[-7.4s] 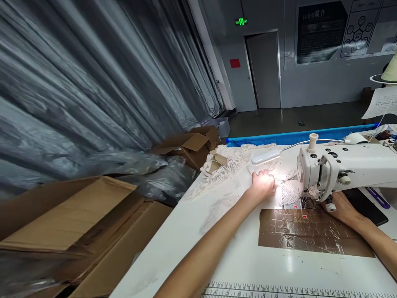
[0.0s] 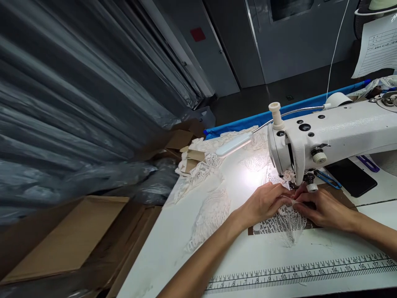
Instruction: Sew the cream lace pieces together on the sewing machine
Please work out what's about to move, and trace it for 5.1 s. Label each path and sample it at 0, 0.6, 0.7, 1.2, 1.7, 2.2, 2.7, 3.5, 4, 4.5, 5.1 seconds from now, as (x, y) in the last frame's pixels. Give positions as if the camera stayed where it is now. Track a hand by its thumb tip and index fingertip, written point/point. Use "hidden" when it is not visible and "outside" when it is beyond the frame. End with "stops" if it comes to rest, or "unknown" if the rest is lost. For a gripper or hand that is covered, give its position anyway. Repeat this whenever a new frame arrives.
cream lace piece: (282, 221) (272, 210) (274, 210) (275, 210) (272, 200) (274, 197) (273, 197) (272, 198) (272, 194) (273, 191) (272, 190)
left hand: (290, 198)/(291, 197) (287, 186)/(276, 188) (284, 183)/(276, 178) (280, 190)/(280, 192) (287, 209)/(288, 207) (287, 209)/(291, 208) (285, 207)/(288, 208) (291, 214)/(289, 205) (289, 210)/(290, 195) (286, 198)/(290, 189) (285, 201)/(291, 190)
right hand: (294, 207)/(291, 205) (287, 202)/(296, 215) (291, 201)/(296, 201) (297, 210)/(283, 203) (307, 194)/(298, 193) (302, 201)/(289, 197) (304, 197)/(294, 197) (305, 209)/(288, 208) (306, 209)/(291, 208) (306, 208)/(289, 202) (304, 208)/(288, 203)

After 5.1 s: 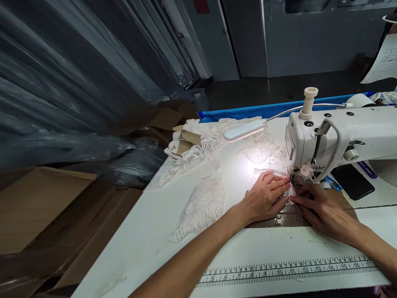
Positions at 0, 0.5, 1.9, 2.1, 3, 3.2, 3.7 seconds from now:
cream lace piece: (274, 185) (271, 182) (274, 178) (274, 177) stops
left hand: (288, 197)/(293, 187) (288, 196)/(292, 185) (287, 193)/(291, 188) (287, 191)/(291, 186) (287, 186)/(290, 190) (285, 181)/(286, 185) (289, 192)/(292, 193)
right hand: (305, 206)/(289, 199) (303, 205)/(289, 199) (303, 204)/(288, 195) (302, 203)/(288, 192) (310, 193)/(306, 194) (304, 200)/(293, 190) (304, 204)/(291, 195)

